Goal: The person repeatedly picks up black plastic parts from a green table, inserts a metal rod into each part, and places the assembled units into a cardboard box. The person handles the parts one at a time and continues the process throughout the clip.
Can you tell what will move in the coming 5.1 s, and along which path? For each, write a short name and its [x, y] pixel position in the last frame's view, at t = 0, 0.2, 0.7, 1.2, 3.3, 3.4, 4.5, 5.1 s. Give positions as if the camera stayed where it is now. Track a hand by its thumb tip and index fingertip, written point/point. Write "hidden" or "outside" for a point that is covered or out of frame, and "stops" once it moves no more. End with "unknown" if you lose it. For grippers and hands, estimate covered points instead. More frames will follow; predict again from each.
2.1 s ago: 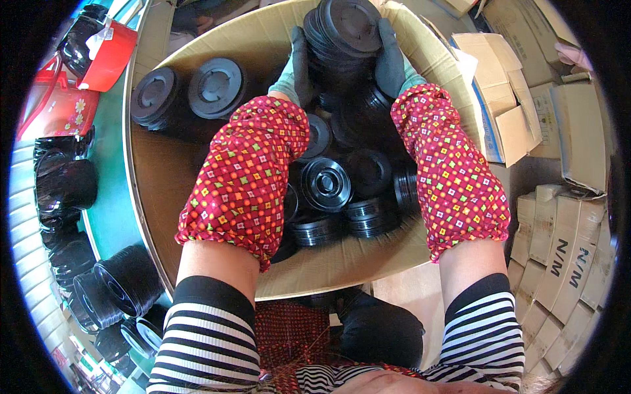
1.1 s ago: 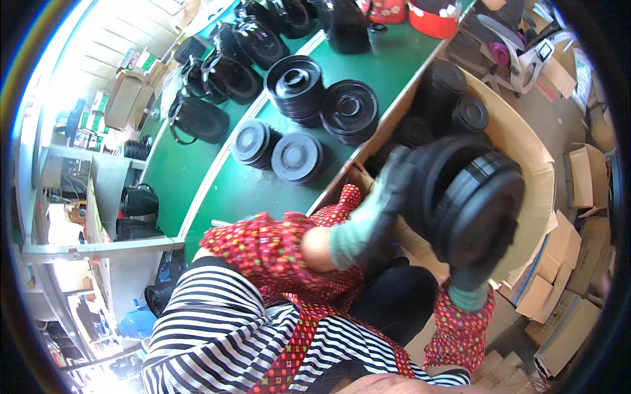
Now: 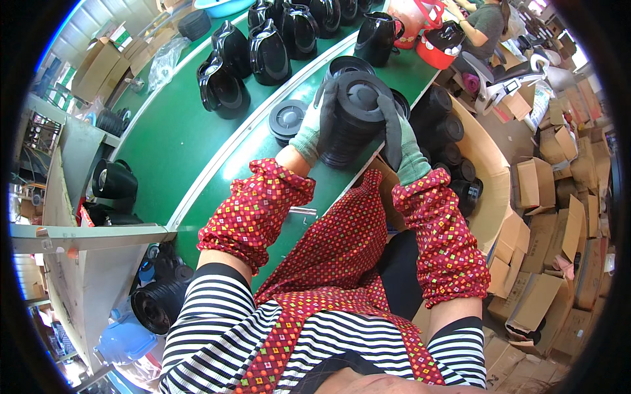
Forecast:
tall stack of black plastic lids: [355, 116] [355, 118] [345, 132] stops
short stack of black plastic lids: hidden hidden [280, 86] [304, 113] [288, 109] stops
glossy black thermos jug: [114, 181] [114, 181] [114, 181] [114, 181] [310, 238] [304, 236] [349, 251] [365, 273]
round black plastic lid: hidden hidden hidden hidden [355, 116] [355, 116] [420, 270] [436, 293]
left hand: [329, 85]/[341, 83] [342, 92]/[342, 80] [251, 85]/[259, 74] [277, 106]/[274, 102] [303, 230]/[321, 209] [296, 227]/[313, 207] [325, 246]/[330, 222] [314, 245]/[313, 208]
right hand: [381, 97]/[377, 94] [379, 95]/[383, 93] [282, 77]/[300, 67] [301, 97]/[302, 93] [355, 185]/[357, 143] [353, 168]/[357, 124] [401, 292]/[423, 222] [427, 304]/[432, 228]

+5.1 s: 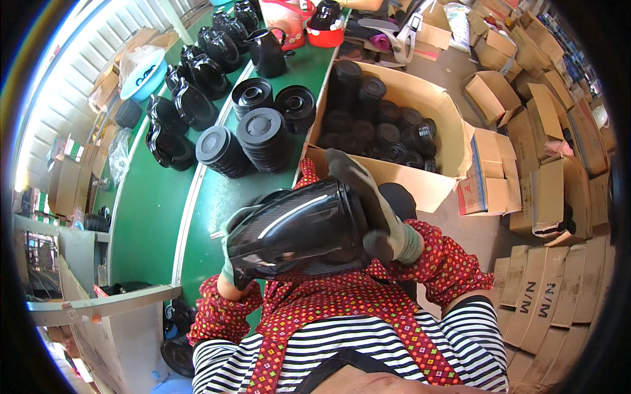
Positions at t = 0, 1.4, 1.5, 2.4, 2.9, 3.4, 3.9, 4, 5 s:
glossy black thermos jug: [299, 232] [258, 261] [262, 254] [281, 265] [282, 219] [303, 219] [325, 216] [313, 214] [351, 228]
round black plastic lid: [361, 217] [293, 209] [298, 206] [317, 272] [328, 210] hidden hidden hidden hidden
metal T-handle socket wrench: [219, 234] [219, 234] [219, 234] [219, 234] [219, 234] [219, 234] [219, 234] [219, 234] [232, 239]
left hand: [261, 233]/[253, 207] [241, 281]/[235, 263] [248, 275]/[241, 256] [307, 255]/[307, 223] [255, 219]/[243, 214] [307, 260]/[301, 209] [331, 247]/[326, 213] [322, 244]/[313, 210] [252, 250]/[222, 222]
right hand: [360, 231]/[332, 166] [279, 243]/[260, 192] [281, 250]/[260, 195] [330, 305]/[289, 262] [321, 243]/[321, 196] [343, 243]/[319, 204] [350, 238]/[328, 215] [348, 234]/[328, 192] [342, 196]/[346, 184]

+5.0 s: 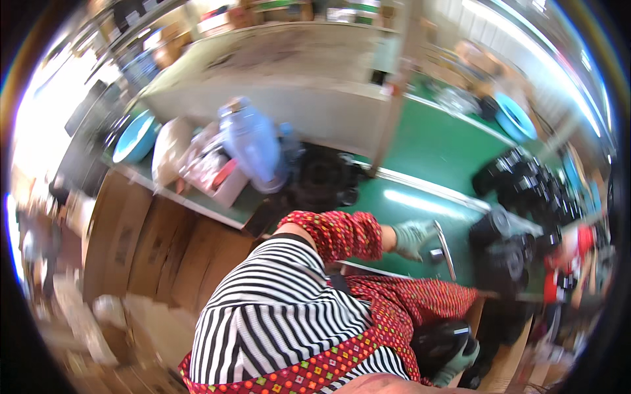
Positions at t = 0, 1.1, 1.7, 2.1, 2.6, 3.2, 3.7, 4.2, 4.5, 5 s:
glossy black thermos jug: [441, 345] hidden [433, 359] [431, 352] [485, 343] stops
metal T-handle socket wrench: [442, 252] [428, 260] [435, 252] [496, 300] [499, 332] [489, 340] [486, 342] [484, 342] [487, 342] [469, 340]
left hand: [418, 263]/[442, 234] [425, 271]/[424, 264] [414, 263]/[414, 256] [479, 297]/[489, 284] [495, 326]/[511, 324] [463, 380]/[479, 374] [455, 385]/[472, 384] [483, 370]/[473, 371] [511, 346]/[501, 345] [467, 323]/[475, 326]
right hand: [466, 334]/[472, 334] [448, 284]/[446, 283] [454, 349]/[459, 343] [448, 341]/[462, 336] [495, 324]/[503, 315] [484, 332]/[492, 321] [490, 332]/[480, 328] [465, 343]/[478, 334] stops

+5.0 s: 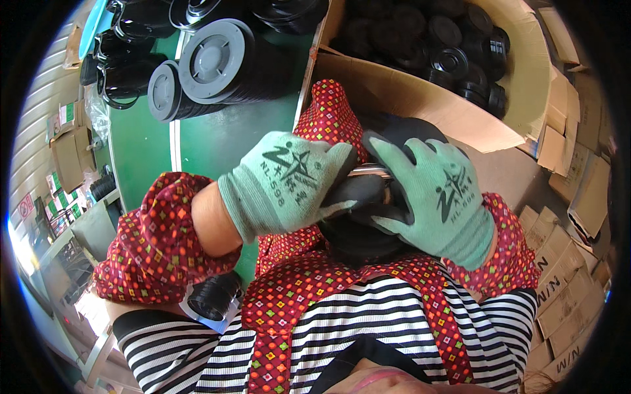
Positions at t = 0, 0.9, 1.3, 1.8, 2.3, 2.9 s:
glossy black thermos jug: [362, 229] [368, 243] [370, 188] [129, 189] [112, 97] [96, 133]
metal T-handle socket wrench: [371, 177] [255, 136] [249, 169] [251, 177] stops
left hand: [325, 196]/[349, 148] [245, 166]/[238, 160] [267, 200]/[233, 171] [152, 190]/[158, 182] [120, 96]/[126, 97] [147, 219]/[145, 246]
right hand: [370, 207]/[379, 145] [381, 234]/[389, 187] [448, 142]/[401, 105] [265, 167]/[251, 143] [274, 170]/[259, 154] [274, 161]/[263, 151]

